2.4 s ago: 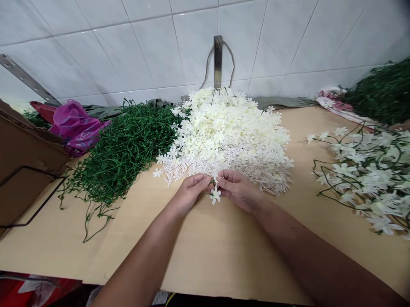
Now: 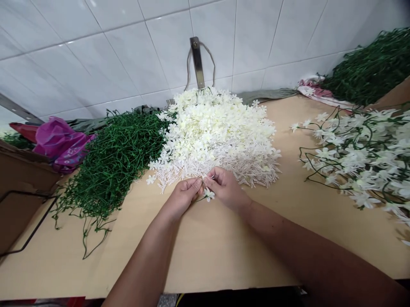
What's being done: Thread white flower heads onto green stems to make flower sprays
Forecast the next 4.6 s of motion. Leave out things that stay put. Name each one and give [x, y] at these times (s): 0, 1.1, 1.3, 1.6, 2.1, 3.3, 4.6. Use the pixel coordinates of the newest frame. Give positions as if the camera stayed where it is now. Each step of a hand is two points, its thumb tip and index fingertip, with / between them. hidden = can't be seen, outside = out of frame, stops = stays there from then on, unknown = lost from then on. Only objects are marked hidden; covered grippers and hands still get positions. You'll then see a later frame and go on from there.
left hand: [206, 181]/[199, 195] [203, 181]/[203, 191] [201, 180]/[204, 190] [204, 181]/[204, 188] [205, 182]/[202, 195] [203, 181]/[201, 192] [205, 186]/[199, 197]
right hand: [203, 180]/[208, 182] [209, 184]/[208, 183] [208, 182]/[207, 182] [208, 185]/[205, 182] [207, 185]/[208, 189] [207, 189]/[209, 193] [205, 189]/[212, 196]

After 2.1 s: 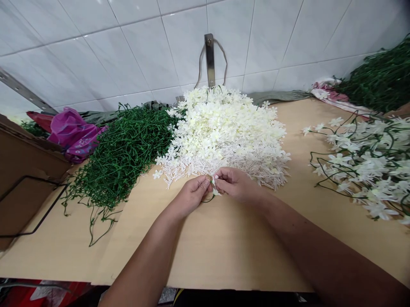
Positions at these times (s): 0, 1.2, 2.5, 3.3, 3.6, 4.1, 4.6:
right hand: [214, 183]/[215, 186] [213, 187]/[215, 191] [212, 186]/[219, 194] [211, 186]/[216, 193] [207, 186]/[216, 193] [205, 189]/[217, 194] [207, 182]/[217, 190]

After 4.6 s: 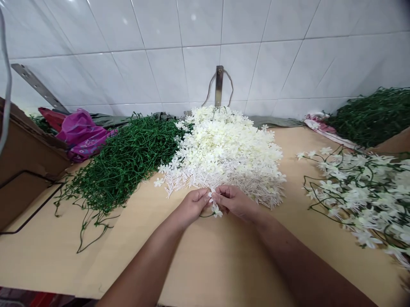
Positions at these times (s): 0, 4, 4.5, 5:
thin white plastic stamen: hidden hidden [210, 172] [209, 182]
left hand: [217, 193]/[209, 205] [216, 206]/[219, 197] [205, 191]/[209, 198] [210, 186]/[209, 190]
right hand: [210, 195]/[218, 204] [174, 192]/[172, 195] [207, 166]/[213, 170] [209, 177]/[213, 181]

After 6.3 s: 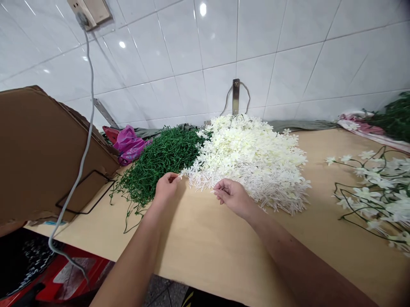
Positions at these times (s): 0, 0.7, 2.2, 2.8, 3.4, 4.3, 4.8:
white flower head: [181, 175] [216, 183] [210, 186] [214, 185] [216, 187] stops
left hand: [183, 177]/[180, 178] [216, 183]/[214, 182] [211, 183]/[209, 190] [220, 186]/[216, 186] [216, 185]/[212, 192] stops
right hand: [215, 191]/[215, 192] [222, 183]/[221, 185] stops

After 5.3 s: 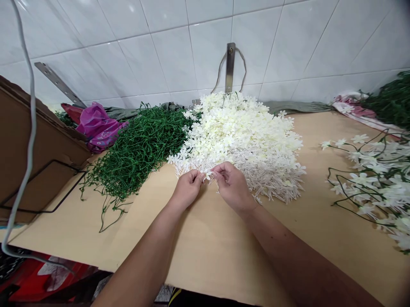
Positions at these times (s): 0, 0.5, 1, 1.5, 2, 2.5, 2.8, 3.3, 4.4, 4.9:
left hand: [206, 174]/[201, 184] [212, 178]/[208, 181] [204, 174]/[199, 184] [209, 171]/[207, 180] [208, 171]/[205, 176] [210, 174]/[206, 178] [210, 175]/[205, 180] [207, 176]/[205, 179] [208, 177]/[205, 181] [207, 177]/[209, 179]

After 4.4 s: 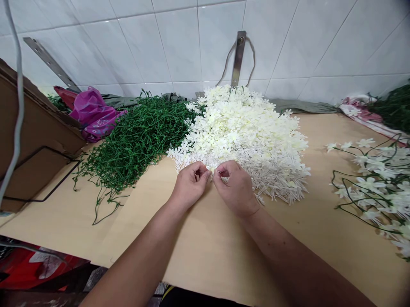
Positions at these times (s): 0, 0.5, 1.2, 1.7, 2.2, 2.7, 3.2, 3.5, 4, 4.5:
left hand: [210, 173]/[207, 177] [210, 173]/[211, 175] [208, 170]/[207, 171] [205, 172]/[204, 175] [204, 173]/[204, 175] [205, 175]/[206, 179] [206, 172]/[207, 176] [211, 171]/[210, 173] [188, 160]/[187, 153] [209, 169]/[206, 170]
right hand: [218, 172]/[218, 174] [215, 172]/[217, 174] [211, 170]/[213, 174] [213, 171]/[213, 175] [213, 172]/[213, 175] [213, 177]/[214, 176] [212, 173]/[214, 176] [214, 172]/[216, 177] [218, 170]/[219, 174] [210, 175]/[211, 174]

